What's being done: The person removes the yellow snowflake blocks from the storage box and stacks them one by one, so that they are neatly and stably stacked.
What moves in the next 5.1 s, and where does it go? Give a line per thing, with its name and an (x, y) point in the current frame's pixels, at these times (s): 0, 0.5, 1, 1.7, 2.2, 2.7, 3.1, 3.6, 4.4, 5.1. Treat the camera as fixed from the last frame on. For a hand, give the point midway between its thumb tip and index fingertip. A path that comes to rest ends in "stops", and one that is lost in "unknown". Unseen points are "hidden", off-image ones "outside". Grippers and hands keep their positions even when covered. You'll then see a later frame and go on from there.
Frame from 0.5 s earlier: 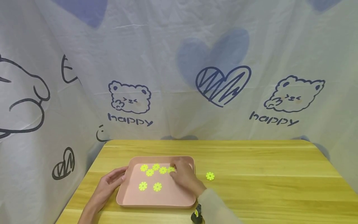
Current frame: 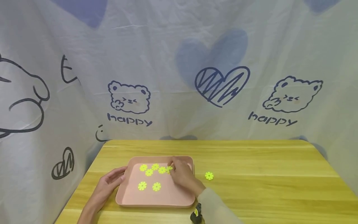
yellow snowflake block: (169, 169) (172, 165) (176, 164) (184, 165) (191, 167) (197, 169) (202, 169) (207, 169) (210, 174) (209, 175)
right hand: (170, 166) (170, 161) (175, 159) (183, 161) (189, 165) (195, 166) (199, 167) (204, 168) (207, 171) (207, 172)

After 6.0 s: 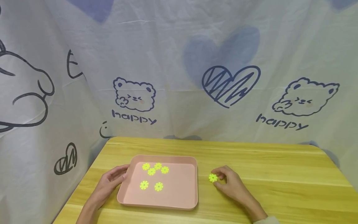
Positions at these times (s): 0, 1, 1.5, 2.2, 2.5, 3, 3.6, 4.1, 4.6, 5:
right hand: (210, 175) (210, 175) (210, 175) (212, 166) (203, 166) (184, 173) (165, 179) (159, 182) (160, 184) (162, 179)

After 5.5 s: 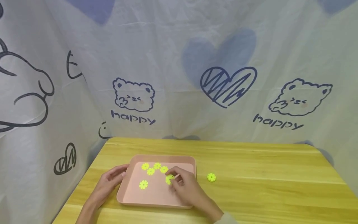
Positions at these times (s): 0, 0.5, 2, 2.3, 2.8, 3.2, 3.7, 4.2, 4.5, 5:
yellow snowflake block: (169, 180) (179, 180) (204, 170) (207, 169) (211, 169) (214, 170) (215, 171) (214, 172) (213, 175) (212, 176)
right hand: (168, 175) (177, 174) (200, 167) (204, 167) (208, 167) (211, 167) (212, 169) (210, 170) (210, 172) (208, 173)

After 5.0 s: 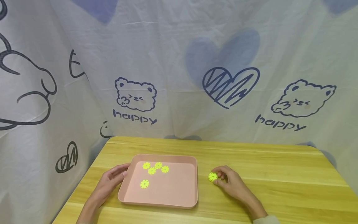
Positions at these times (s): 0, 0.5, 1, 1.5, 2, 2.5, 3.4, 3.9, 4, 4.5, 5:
right hand: (210, 174) (209, 174) (209, 175) (209, 175) (209, 175) (209, 170) (176, 166) (170, 164) (168, 164) (165, 165) (164, 168)

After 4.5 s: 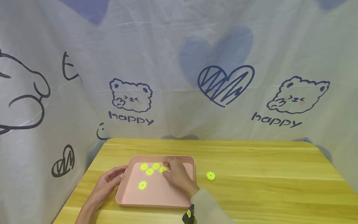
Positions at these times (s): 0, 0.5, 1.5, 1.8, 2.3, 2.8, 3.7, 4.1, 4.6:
yellow snowflake block: (163, 169) (164, 172) (170, 169) (176, 170) (184, 171) (197, 171) (214, 166) (216, 168) (215, 170)
right hand: (163, 166) (162, 169) (169, 164) (174, 165) (183, 166) (194, 166) (210, 164) stops

